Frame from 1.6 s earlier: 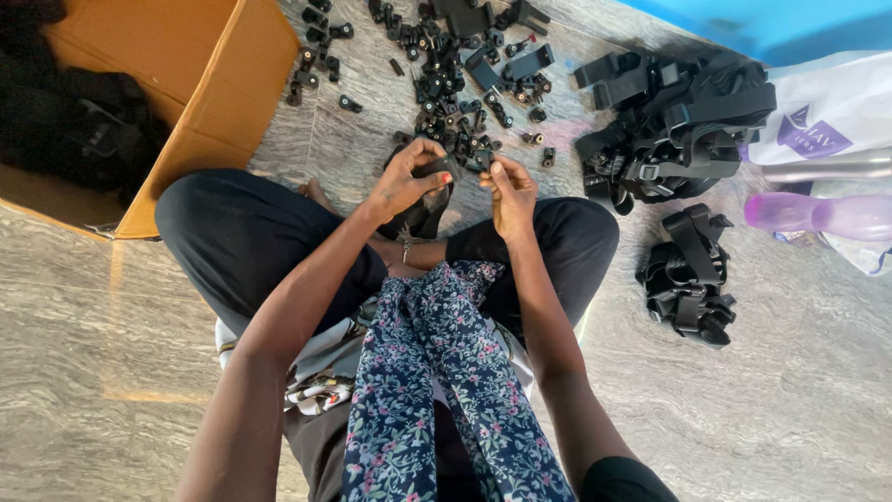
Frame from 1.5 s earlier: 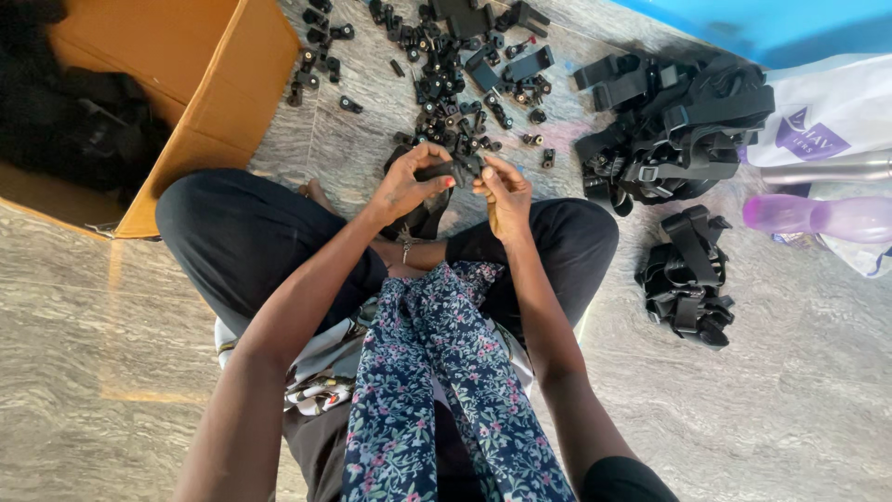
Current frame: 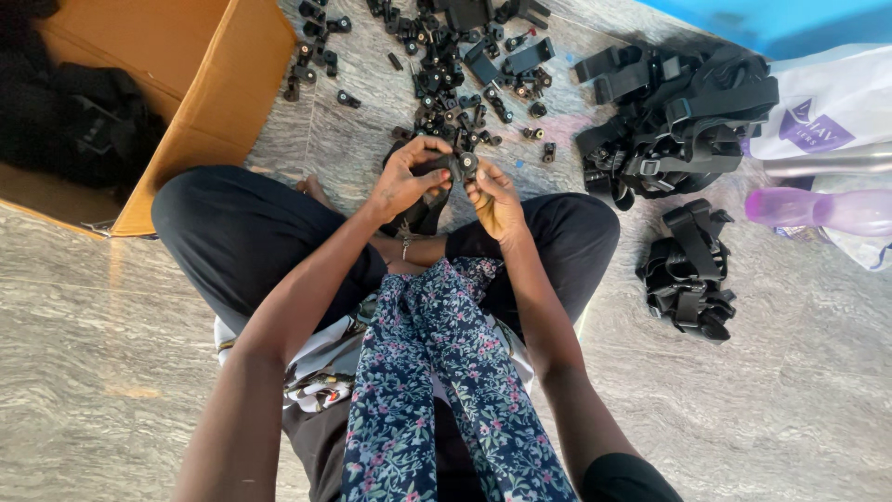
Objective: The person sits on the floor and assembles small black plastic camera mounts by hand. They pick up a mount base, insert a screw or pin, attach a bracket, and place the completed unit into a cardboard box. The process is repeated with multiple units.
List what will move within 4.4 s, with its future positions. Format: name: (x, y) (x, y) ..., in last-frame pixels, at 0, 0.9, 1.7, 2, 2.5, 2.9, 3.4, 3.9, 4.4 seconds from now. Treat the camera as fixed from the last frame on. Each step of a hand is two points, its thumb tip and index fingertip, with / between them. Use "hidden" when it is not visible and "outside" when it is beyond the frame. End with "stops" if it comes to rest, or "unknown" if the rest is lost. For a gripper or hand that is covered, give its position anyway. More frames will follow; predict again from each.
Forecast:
black phone clamp bracket: (436, 165) (439, 163) (431, 155) (432, 154) (435, 149) (432, 155) (381, 108) (410, 87) (414, 75)
small black mount adapter: (467, 165) (471, 169) (447, 166) (448, 163) (447, 161) (453, 154) (542, 118) hidden hidden
left hand: (447, 173)/(446, 156) (454, 171)/(453, 154) (413, 130)/(440, 145) (423, 137)/(432, 141) (426, 135)/(430, 142) (439, 151)/(426, 152) (385, 84)/(375, 94) (404, 55)/(414, 73) (422, 60)/(417, 49)
right hand: (480, 172)/(473, 160) (486, 169)/(476, 158) (437, 174)/(447, 156) (443, 173)/(453, 152) (443, 170)/(451, 151) (457, 169)/(459, 154) (547, 116)/(544, 110) (551, 97)/(557, 80) (534, 86)/(514, 92)

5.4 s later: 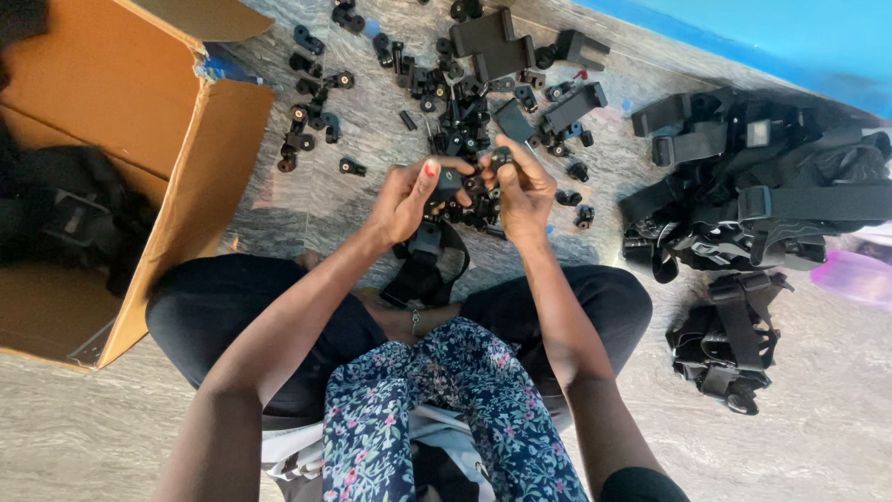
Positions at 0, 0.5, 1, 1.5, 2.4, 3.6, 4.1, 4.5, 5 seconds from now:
black phone clamp bracket: (442, 184) (445, 183) (448, 184) (451, 206) (454, 225) (458, 215) (463, 219) (460, 209) (458, 211)
small black mount adapter: (500, 159) (461, 177) (471, 176) (475, 203) (477, 215) (480, 208) (492, 215) (502, 225) (499, 226)
left hand: (434, 166)/(469, 169) (441, 165)/(453, 161) (453, 193)/(460, 143) (461, 218)/(474, 188) (467, 236)/(463, 212) (469, 219)/(465, 198) (475, 230)/(476, 209) (469, 217)/(468, 197) (473, 223)/(468, 201)
right hand: (501, 169)/(502, 140) (470, 184)/(475, 175) (478, 185)/(482, 173) (482, 223)/(485, 206) (481, 227)/(481, 210) (484, 230)/(479, 225) (517, 219)/(494, 209) (536, 238)/(523, 194) (519, 233)/(515, 212)

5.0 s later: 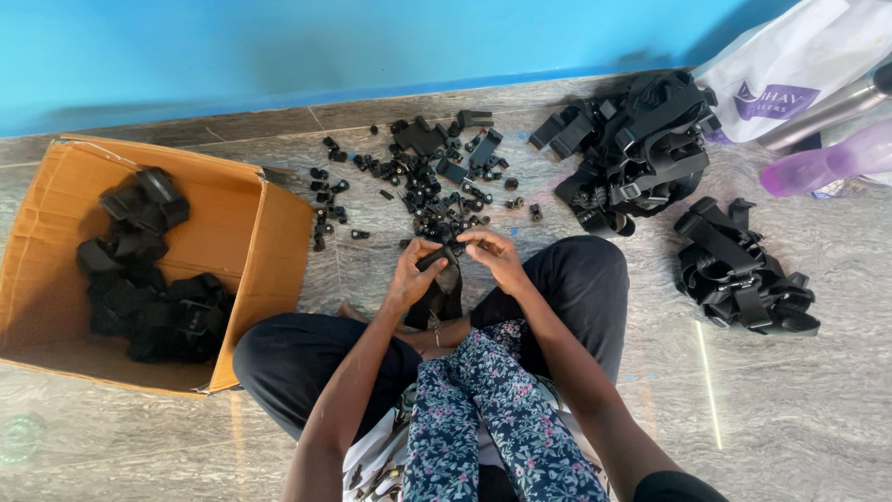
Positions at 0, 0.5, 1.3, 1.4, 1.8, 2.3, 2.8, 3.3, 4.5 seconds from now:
right hand: (468, 248)/(462, 238) (462, 254)/(460, 242) (471, 241)/(468, 232) (469, 251)/(469, 234) (462, 256)/(465, 247) (458, 256)/(457, 247) (462, 256)/(461, 245) (460, 251)/(458, 247) (467, 260)/(474, 273)

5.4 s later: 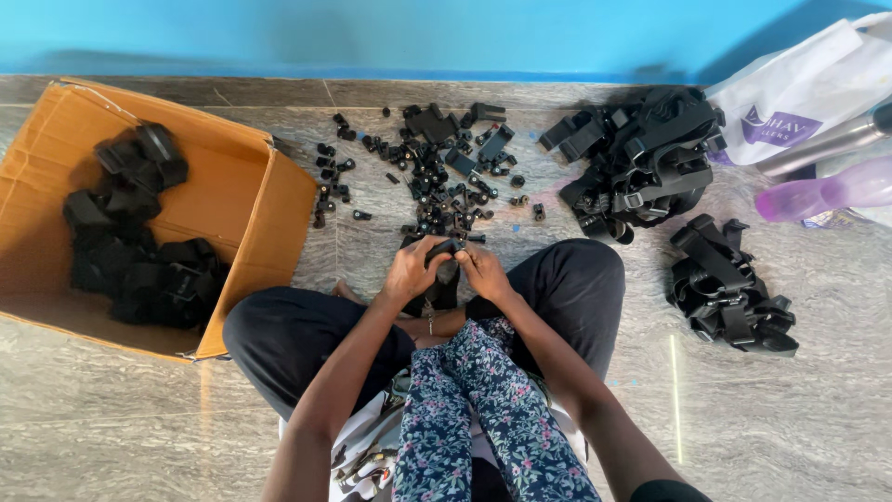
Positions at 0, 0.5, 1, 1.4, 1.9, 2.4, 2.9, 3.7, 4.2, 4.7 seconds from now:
black phone clamp bracket: (439, 251) (439, 253) (439, 253) (440, 254) (370, 253) (434, 251) (473, 228) (469, 241) (462, 253) (460, 255)
small black mount adapter: (457, 247) (458, 249) (458, 249) (460, 251) (440, 242) (420, 234) (465, 211) (455, 241) (444, 256) (441, 259)
black head strap with mount base: (436, 283) (436, 283) (436, 283) (436, 283) (436, 283) (436, 283) (433, 268) (413, 266) (422, 270) (423, 275)
left hand: (448, 255)/(444, 240) (444, 256)/(440, 247) (439, 255)/(440, 249) (441, 248)/(442, 241) (362, 233)/(356, 226) (425, 242)/(425, 224) (424, 251)/(414, 269) (420, 254)/(415, 244) (424, 258)/(417, 241) (429, 262)/(425, 246)
right hand: (458, 254)/(460, 256) (454, 261)/(463, 254) (453, 253)/(472, 259) (456, 252)/(468, 253) (460, 236)/(467, 237) (449, 247)/(435, 235) (487, 217)/(473, 207) (472, 256)/(469, 227) (468, 271)/(454, 242) (466, 272)/(446, 248)

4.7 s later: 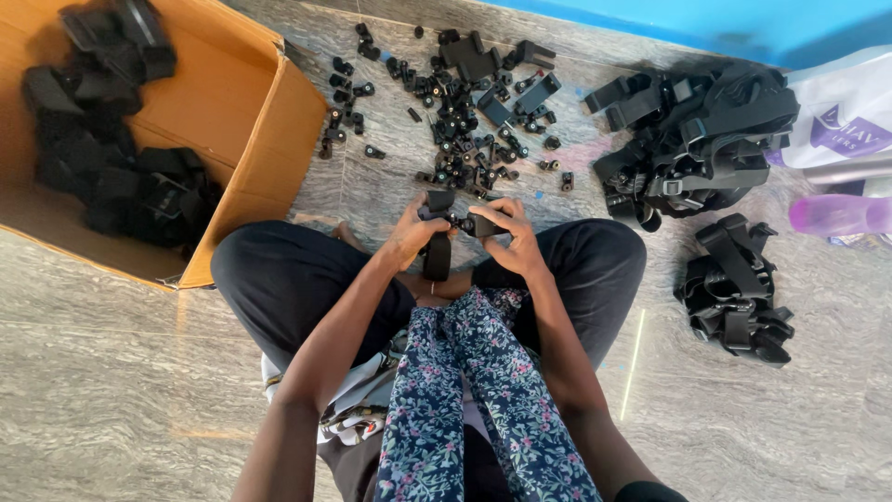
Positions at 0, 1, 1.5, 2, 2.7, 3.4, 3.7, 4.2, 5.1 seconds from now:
black phone clamp bracket: (486, 223) (491, 208) (477, 181) (351, 110) (324, 110) (380, 115) (397, 124) (401, 127) (427, 133)
small black mount adapter: (464, 223) (462, 212) (448, 195) (346, 147) (325, 147) (368, 152) (382, 161) (387, 162) (408, 167)
black head strap with mount base: (438, 233) (436, 226) (432, 222) (370, 188) (357, 180) (389, 187) (404, 195) stops
black thumb screw: hidden hidden hidden hidden (460, 117) (441, 142) (412, 176) (411, 179) (430, 184)
left hand: (449, 223)/(444, 201) (447, 214)/(454, 197) (439, 200)/(443, 182) (342, 158)/(353, 151) (325, 159)/(333, 149) (366, 167)/(377, 153) (380, 170)/(393, 159) (384, 171)/(398, 160) (400, 173)/(401, 155)
right hand: (488, 241)/(473, 213) (486, 212)/(490, 186) (523, 159)/(515, 150) (489, 169)/(490, 166) (453, 119)/(452, 102) (440, 152)/(444, 138) (426, 192)/(430, 174) (414, 199)/(420, 177) (431, 200)/(441, 181)

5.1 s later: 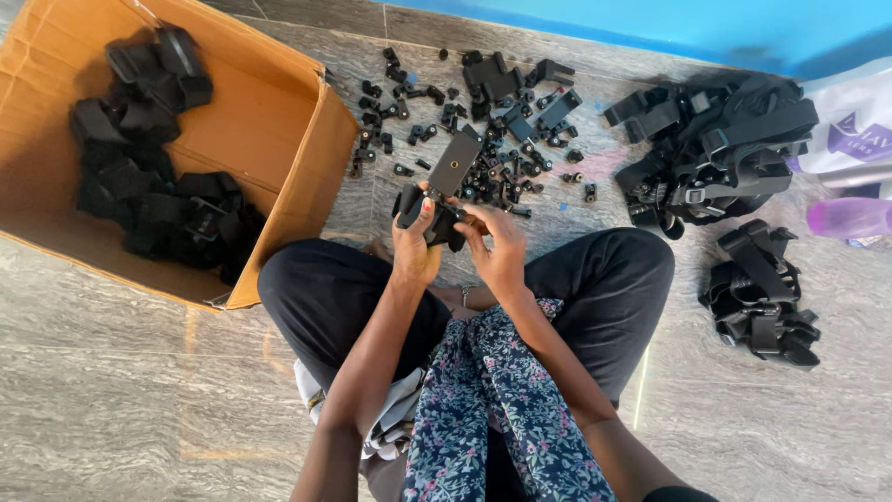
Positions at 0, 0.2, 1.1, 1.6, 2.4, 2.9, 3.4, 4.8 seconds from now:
black phone clamp bracket: (454, 162) (470, 173) (475, 177) (482, 178) (483, 188) stops
small black mount adapter: (436, 195) (450, 205) (455, 207) (462, 208) (462, 217) stops
black head strap with mount base: (431, 219) (440, 224) (443, 227) (447, 227) (449, 237) stops
black thumb screw: (459, 212) (470, 216) (478, 224) (479, 222) (480, 230) stops
left hand: (428, 202)/(428, 184) (439, 208)/(439, 192) (446, 210)/(445, 192) (447, 212)/(450, 193) (439, 210)/(450, 203) (440, 214)/(450, 209) (442, 215)/(451, 212) (444, 215)/(458, 218)
right hand: (459, 227)/(469, 209) (474, 210)/(469, 212) (471, 234)/(486, 219) (479, 219)/(476, 231) (481, 219)/(480, 236) (489, 233)/(490, 231) (478, 247)/(488, 240) (476, 237)/(486, 230)

